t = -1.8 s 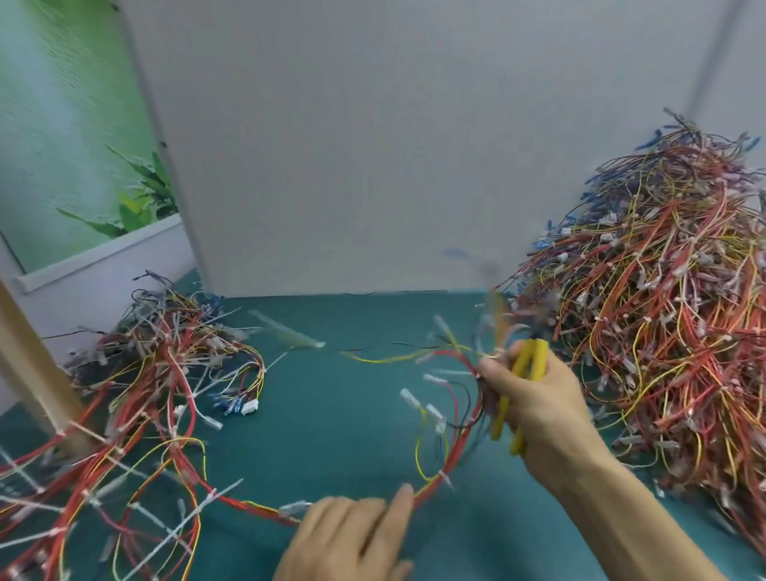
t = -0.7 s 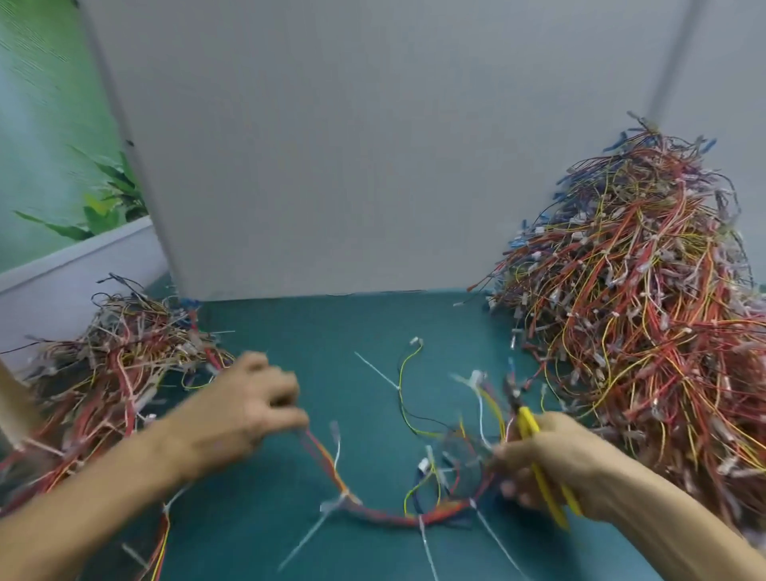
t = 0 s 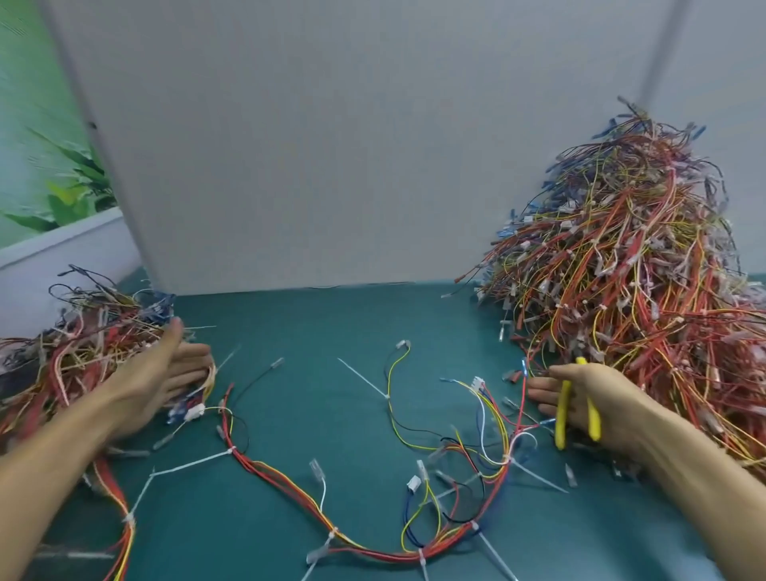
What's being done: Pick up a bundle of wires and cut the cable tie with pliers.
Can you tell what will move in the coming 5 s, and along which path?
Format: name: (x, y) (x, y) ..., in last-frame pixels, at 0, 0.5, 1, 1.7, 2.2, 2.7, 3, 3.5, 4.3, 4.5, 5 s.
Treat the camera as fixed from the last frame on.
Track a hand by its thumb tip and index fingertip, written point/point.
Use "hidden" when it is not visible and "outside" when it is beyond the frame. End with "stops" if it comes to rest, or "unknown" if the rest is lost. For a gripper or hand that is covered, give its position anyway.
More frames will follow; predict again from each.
red and yellow wire harness: (413, 545) (413, 545) (402, 552) (377, 470) (392, 473) (396, 479) (397, 476) (383, 484) (379, 482) (381, 480) (358, 493)
yellow-handled cutting pliers: (577, 389) (582, 373) (470, 394) (468, 360) (449, 409) (428, 403) (431, 400) (431, 401) (433, 399) (435, 399) (426, 411)
smaller pile of wire harnesses: (84, 359) (52, 371) (83, 364) stops
left hand: (182, 317)/(208, 353) (184, 364)/(176, 362) (259, 426)/(251, 414) (369, 436)/(375, 437) (386, 484)/(401, 472) (395, 490)/(403, 476) (390, 492)/(398, 475) (408, 436)/(415, 425) (386, 442)/(388, 426) (398, 442)/(395, 426) (343, 411)/(344, 403)
right hand: (547, 373)/(535, 381) (544, 367)/(548, 377) (464, 418)/(478, 417) (445, 372)/(477, 372) (426, 428)/(458, 418) (418, 415)/(435, 403) (418, 423)/(433, 411) (400, 425)/(418, 419) (393, 415)/(428, 417) (396, 414)/(436, 411) (404, 420)/(435, 410)

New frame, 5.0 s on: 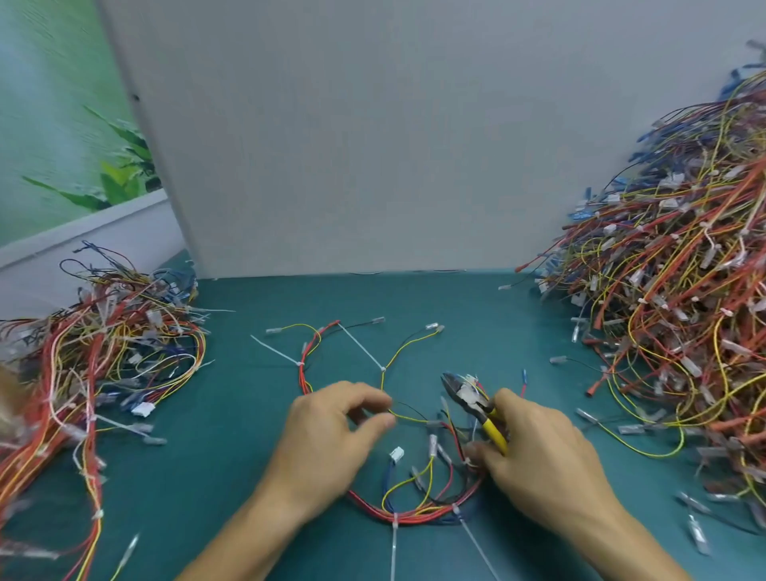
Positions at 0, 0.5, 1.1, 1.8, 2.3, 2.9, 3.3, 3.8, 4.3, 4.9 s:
red and yellow wire harness: (407, 513) (406, 510) (444, 501) (434, 517) (450, 504) (460, 498) (392, 495) (382, 490) (362, 495) (449, 496)
yellow-handled cutting pliers: (490, 424) (595, 375) (524, 412) (515, 407) (525, 410) (593, 389) (567, 384) (500, 382) (513, 431) (550, 459)
left hand: (392, 418)/(394, 409) (366, 434)/(367, 420) (465, 428)/(483, 424) (476, 467)/(470, 441) (479, 459)/(481, 468) (460, 423)/(464, 419) (494, 479)/(510, 460) (485, 517)/(504, 474) (492, 460)/(480, 469) (466, 444)/(468, 447)
right hand: (462, 432)/(501, 424) (552, 370)/(558, 378) (501, 425)/(510, 424) (481, 425)/(507, 423) (498, 438)/(521, 433) (554, 387)/(561, 401) (542, 434)/(543, 395) (512, 413)/(487, 398) (510, 465)/(495, 435) (584, 465)/(540, 435)

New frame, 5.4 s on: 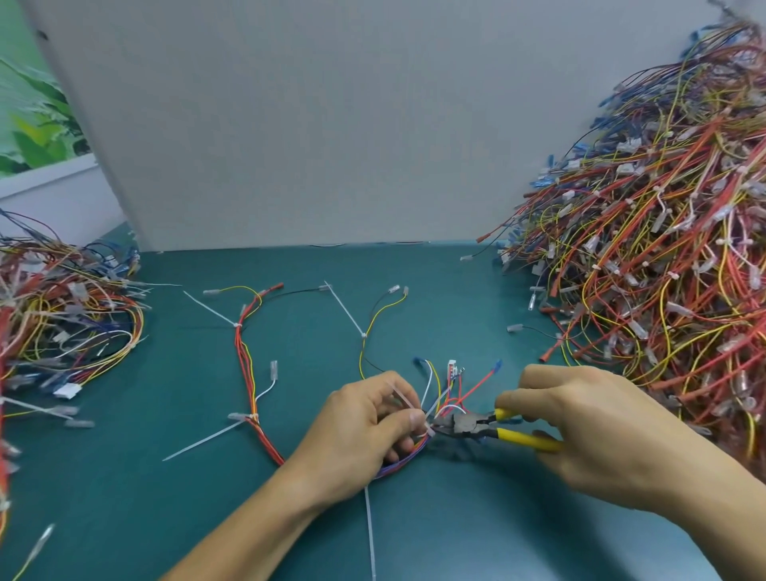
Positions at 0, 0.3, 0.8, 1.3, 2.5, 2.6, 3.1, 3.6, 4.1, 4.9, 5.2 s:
red and yellow wire harness: (390, 466) (389, 471) (389, 472) (389, 471) (347, 479) (347, 479) (347, 479) (379, 472) (348, 468) stops
yellow-handled cutting pliers: (496, 428) (492, 434) (493, 433) (491, 433) (490, 394) (476, 390) (479, 407) (479, 432) (446, 441) (441, 443) (440, 443)
white cable tie offcuts: hidden hidden hidden hidden (334, 369) (318, 374) (362, 411) (382, 414) hidden hidden hidden
left hand: (416, 414)/(418, 418) (419, 416)/(418, 419) (418, 417)/(417, 420) (417, 417)/(417, 421) (364, 374)/(351, 376) (337, 377)/(319, 369) (394, 421)/(404, 410) (399, 433)/(411, 428) (383, 392)/(388, 407) stops
right hand: (522, 436)/(490, 411) (527, 441)/(485, 422) (526, 446)/(489, 422) (522, 444)/(488, 425) (487, 438)/(499, 409) (468, 440)/(484, 405) (490, 426)/(483, 404) (490, 441)/(477, 418) (460, 453)/(468, 436) stops

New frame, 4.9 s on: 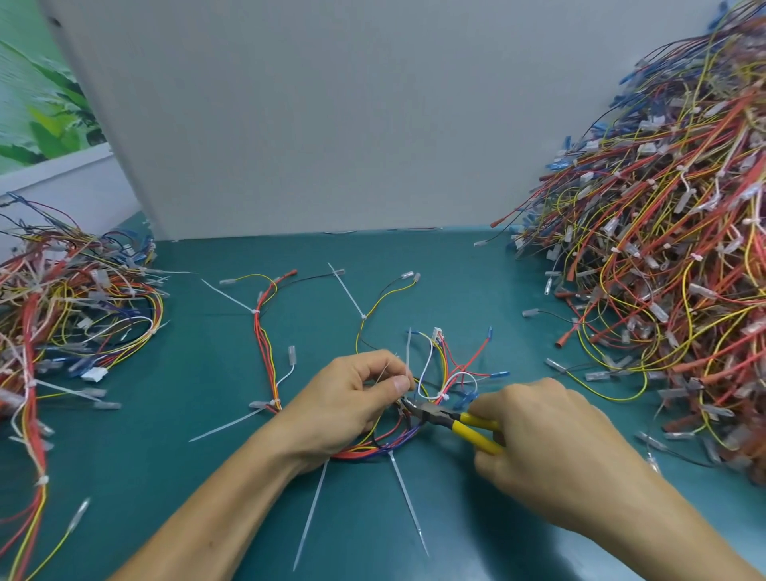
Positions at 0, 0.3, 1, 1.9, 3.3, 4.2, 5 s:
red and yellow wire harness: (371, 446) (372, 447) (374, 444) (416, 434) (391, 410) (380, 418) (378, 422)
yellow-handled cutting pliers: (460, 424) (458, 424) (484, 407) (444, 394) (459, 409) (459, 405) (452, 411)
white cable tie offcuts: hidden hidden (313, 340) (405, 491) hidden (361, 369) (363, 374)
left hand: (403, 379)/(407, 391) (403, 379)/(408, 391) (319, 369)/(321, 357) (382, 463)/(409, 463) (391, 379)/(386, 406) (388, 389)/(389, 389) (392, 393)/(389, 393)
right hand: (472, 434)/(477, 416) (477, 431)/(481, 416) (492, 422)/(490, 416) (455, 414)/(465, 426) (480, 415)/(459, 397) (482, 416)/(456, 396) (466, 417)/(449, 398)

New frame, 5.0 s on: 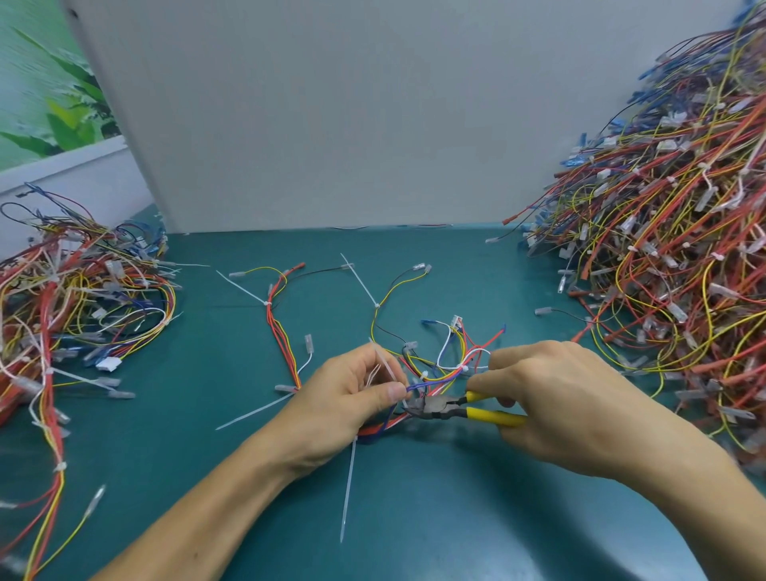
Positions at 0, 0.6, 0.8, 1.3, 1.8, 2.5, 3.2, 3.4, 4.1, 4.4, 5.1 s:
red and yellow wire harness: (393, 417) (371, 430) (371, 430) (383, 436) (411, 442) (398, 432) (395, 432) (393, 433) (389, 441) (390, 441) (380, 441)
yellow-handled cutting pliers: (466, 407) (472, 394) (427, 384) (422, 419) (444, 432) (461, 421) (457, 425) (457, 426) (448, 435) (448, 435) (417, 430)
white cable tie offcuts: (376, 369) (310, 330) (285, 339) (345, 491) (386, 430) (371, 392) (371, 392) (371, 393) (372, 392) (371, 391) (278, 327)
left hand: (406, 388)/(402, 388) (338, 345)/(335, 325) (300, 353)/(306, 352) (354, 429)/(362, 443) (397, 423)/(395, 433) (393, 406)/(389, 420) (394, 406)/(386, 422) (393, 405)/(387, 422) (393, 406)/(386, 422) (393, 407)/(384, 423) (293, 326)/(298, 340)
right hand: (480, 413)/(462, 394) (470, 444)/(473, 393) (416, 409)/(439, 388) (414, 430)/(421, 403) (439, 448)/(450, 433) (458, 434)/(440, 402) (456, 442)/(435, 405) (454, 444)/(433, 405) (452, 442)/(452, 424) (453, 442)/(455, 425) (418, 445)/(411, 412)

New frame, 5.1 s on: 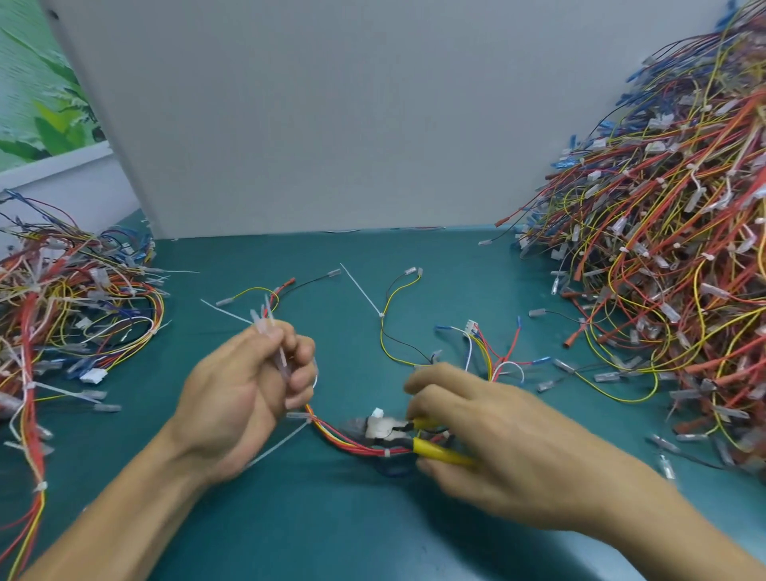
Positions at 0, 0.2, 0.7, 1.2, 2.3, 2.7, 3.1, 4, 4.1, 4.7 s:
red and yellow wire harness: (377, 450) (363, 451) (402, 482) (394, 453) (412, 442) (404, 444) (396, 445) (409, 478) (409, 478) (372, 419)
yellow-handled cutting pliers: (414, 437) (413, 452) (449, 447) (414, 417) (451, 405) (454, 441) (450, 450) (448, 431) (445, 406) (375, 435)
white cable tie offcuts: (270, 335) (266, 335) (321, 420) (350, 432) (347, 407) (347, 399) (355, 394) (335, 370) (281, 332) hidden
left hand: (286, 334)/(291, 347) (285, 350)/(297, 344) (312, 424)/(350, 406) (375, 431)/(384, 446) (385, 422)/(388, 440) (385, 415)/(379, 432) (392, 419)/(384, 427) (361, 393)/(353, 412) (304, 357)/(299, 380) (240, 365)/(251, 364)
right hand: (416, 454)/(408, 419) (416, 469)/(417, 439) (451, 472)/(457, 441) (404, 458)/(411, 414) (440, 425)/(457, 411) (442, 447)/(469, 418) (440, 454)/(472, 434) (438, 443)/(465, 424) (436, 428)/(451, 410) (380, 443)/(389, 421)

